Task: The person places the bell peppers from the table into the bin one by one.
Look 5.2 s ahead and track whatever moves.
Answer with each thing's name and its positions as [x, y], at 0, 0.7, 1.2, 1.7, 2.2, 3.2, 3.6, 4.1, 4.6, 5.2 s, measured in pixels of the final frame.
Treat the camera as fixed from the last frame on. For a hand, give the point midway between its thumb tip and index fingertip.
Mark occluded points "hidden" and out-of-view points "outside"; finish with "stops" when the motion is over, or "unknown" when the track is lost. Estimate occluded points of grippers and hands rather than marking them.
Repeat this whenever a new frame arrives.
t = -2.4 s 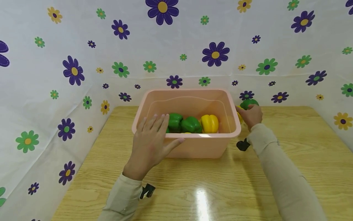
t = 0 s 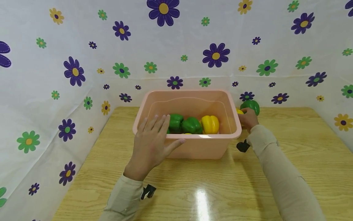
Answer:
yellow bell pepper: [240, 114] [240, 114] [240, 114] [240, 115] [242, 117] [246, 124] [249, 118] [251, 107] [251, 99] [248, 92]
right hand: [228, 112] [227, 113] [227, 112] [228, 114] [229, 116] [235, 118] [239, 113] [243, 101] [242, 94] [237, 88]

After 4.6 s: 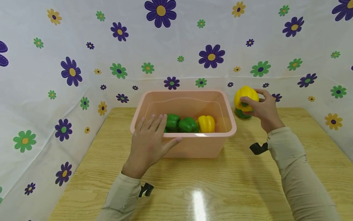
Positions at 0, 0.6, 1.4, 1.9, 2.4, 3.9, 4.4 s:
yellow bell pepper: [246, 99] [242, 92] [233, 91] [229, 92] [227, 95] [221, 99] [219, 99]
right hand: [237, 94] [232, 88] [224, 86] [219, 88] [217, 91] [212, 95] [211, 95]

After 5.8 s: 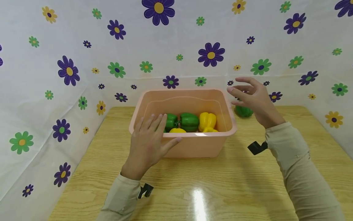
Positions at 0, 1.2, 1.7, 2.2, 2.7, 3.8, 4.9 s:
green bell pepper: [244, 110] [244, 110] [244, 110] [244, 106] [244, 106] [253, 105] [250, 76]
right hand: [223, 85] [243, 92] [241, 100] [239, 106] [238, 109] [245, 106] [241, 79]

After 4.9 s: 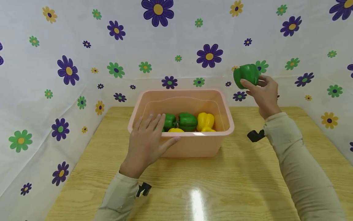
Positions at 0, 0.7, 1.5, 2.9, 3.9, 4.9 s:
green bell pepper: [246, 76] [226, 74] [205, 82] [216, 125] stops
right hand: [239, 80] [220, 78] [201, 86] [191, 94] [218, 84] [219, 106]

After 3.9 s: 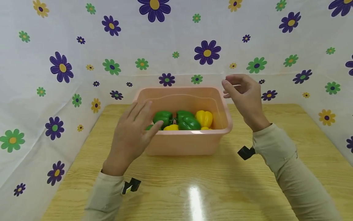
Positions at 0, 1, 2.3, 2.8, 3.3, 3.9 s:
pink plastic bin: [181, 121] [183, 121] [207, 120] [207, 120] [208, 121] hidden
left hand: [152, 112] [133, 108] [163, 101] stops
right hand: [216, 82] [217, 104] [239, 100] stops

